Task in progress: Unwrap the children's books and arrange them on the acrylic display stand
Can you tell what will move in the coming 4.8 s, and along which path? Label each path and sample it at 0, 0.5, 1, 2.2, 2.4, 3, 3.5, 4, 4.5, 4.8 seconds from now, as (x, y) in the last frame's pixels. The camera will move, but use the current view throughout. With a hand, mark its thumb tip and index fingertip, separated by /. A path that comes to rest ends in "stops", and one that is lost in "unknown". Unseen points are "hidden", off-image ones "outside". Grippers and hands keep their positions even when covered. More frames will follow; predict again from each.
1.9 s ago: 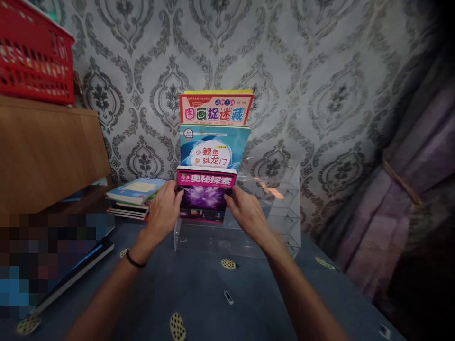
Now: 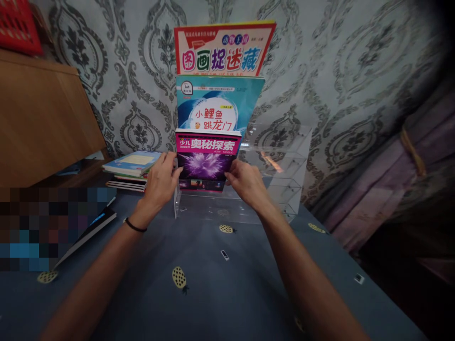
magenta and purple children's book: (205, 164) (204, 163) (205, 164) (215, 167) stops
blue Earth book with black back cover: (75, 230) (75, 230) (75, 230) (60, 225) (57, 227) (85, 268) (155, 285) (146, 289) (139, 287) (130, 290)
left hand: (179, 167)/(179, 160) (183, 171)/(174, 156) (183, 171)/(175, 156) (98, 211)/(86, 207) (95, 225)/(83, 213) (123, 272)/(133, 249) (132, 273)/(146, 256) (120, 260)/(131, 246) (113, 262)/(124, 237) (117, 247)/(131, 234)

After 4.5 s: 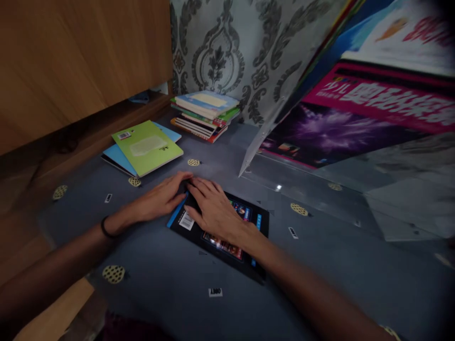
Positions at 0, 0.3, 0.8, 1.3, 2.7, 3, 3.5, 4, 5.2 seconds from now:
blue Earth book with black back cover: (220, 227) (214, 226) (208, 221) (211, 220) (216, 219) (217, 217) (218, 218) (222, 218) (224, 222)
left hand: (185, 195)/(195, 177) (189, 184)/(200, 176) (190, 185)/(199, 181) (190, 185)/(200, 181) (187, 183)/(200, 181) (185, 183)/(200, 180) (178, 187)/(196, 187) (177, 191)/(199, 184) (189, 191)/(206, 185)
right hand: (184, 206)/(186, 185) (185, 210)/(179, 200) (174, 240)/(165, 226) (174, 239)/(165, 225) (172, 243)/(168, 216) (171, 238)/(173, 206) (174, 229)/(178, 200) (174, 228)/(179, 200) (191, 213)/(201, 188)

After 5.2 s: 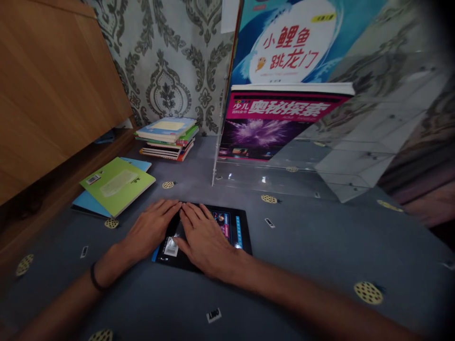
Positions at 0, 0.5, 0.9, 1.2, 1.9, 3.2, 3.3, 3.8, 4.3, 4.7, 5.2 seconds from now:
blue Earth book with black back cover: (203, 237) (203, 237) (205, 238) (204, 238) (209, 239) (209, 237) (208, 237) (208, 238) (211, 239) stops
left hand: (168, 216)/(182, 205) (170, 216)/(184, 204) (178, 218)/(194, 205) (176, 218)/(193, 205) (201, 223)/(219, 209) (224, 237)/(252, 234) (225, 239)/(252, 236) (228, 251)/(256, 251) (229, 260)/(257, 266) (239, 279)/(259, 289) (239, 301)/(261, 307)
right hand: (173, 237)/(178, 209) (180, 241)/(187, 211) (188, 243)/(190, 213) (208, 242)/(209, 214) (239, 232)/(228, 216) (261, 224)/(246, 212) (262, 224)/(245, 212) (262, 227)/(244, 215) (266, 248)/(246, 237) (265, 256)/(245, 247) (264, 258)/(246, 250)

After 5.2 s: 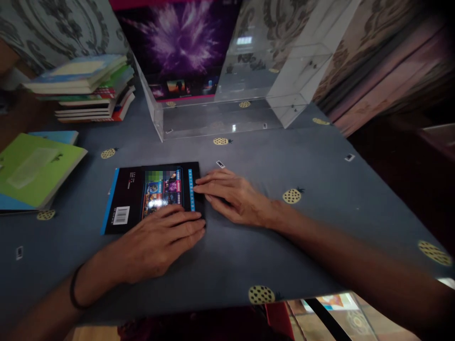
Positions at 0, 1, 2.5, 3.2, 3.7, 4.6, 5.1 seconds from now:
left hand: (186, 238)/(208, 235) (135, 220)/(149, 220) (108, 194)/(121, 182) (106, 196)/(122, 181) (118, 181)/(130, 181) (121, 182)/(129, 180) (135, 176)/(140, 177)
right hand: (208, 197)/(193, 194) (195, 199)/(179, 185) (102, 216)/(103, 177) (138, 188)/(137, 164) (156, 179)/(153, 159) (160, 173)/(155, 162) (160, 170)/(154, 162)

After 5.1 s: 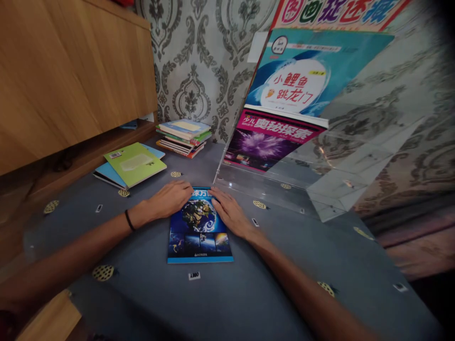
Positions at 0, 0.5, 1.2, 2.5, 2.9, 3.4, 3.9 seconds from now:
left hand: (192, 196)/(192, 197) (208, 194)/(216, 192) (204, 200)/(219, 200) (220, 232)/(229, 228) (224, 247)/(232, 243) (228, 280)/(239, 269) (187, 196)/(190, 188)
right hand: (212, 200)/(206, 192) (226, 188)/(219, 180) (227, 188)/(219, 181) (227, 189)/(218, 182) (232, 202)/(218, 196) (225, 206)/(211, 201) (204, 260)/(205, 223)

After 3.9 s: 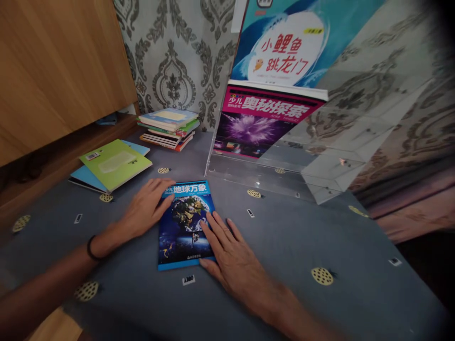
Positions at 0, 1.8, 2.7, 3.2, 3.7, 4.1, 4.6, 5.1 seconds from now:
blue Earth book with black back cover: (188, 223) (203, 202) (253, 132) (235, 176) (272, 117) (285, 95) (280, 99) (262, 116)
right hand: (196, 263)/(195, 223) (238, 210)/(226, 204) (289, 146)/(278, 143) (268, 182)/(266, 192) (315, 128)/(301, 127) (331, 103)/(318, 100) (319, 107)/(308, 106) (297, 120)/(286, 118)

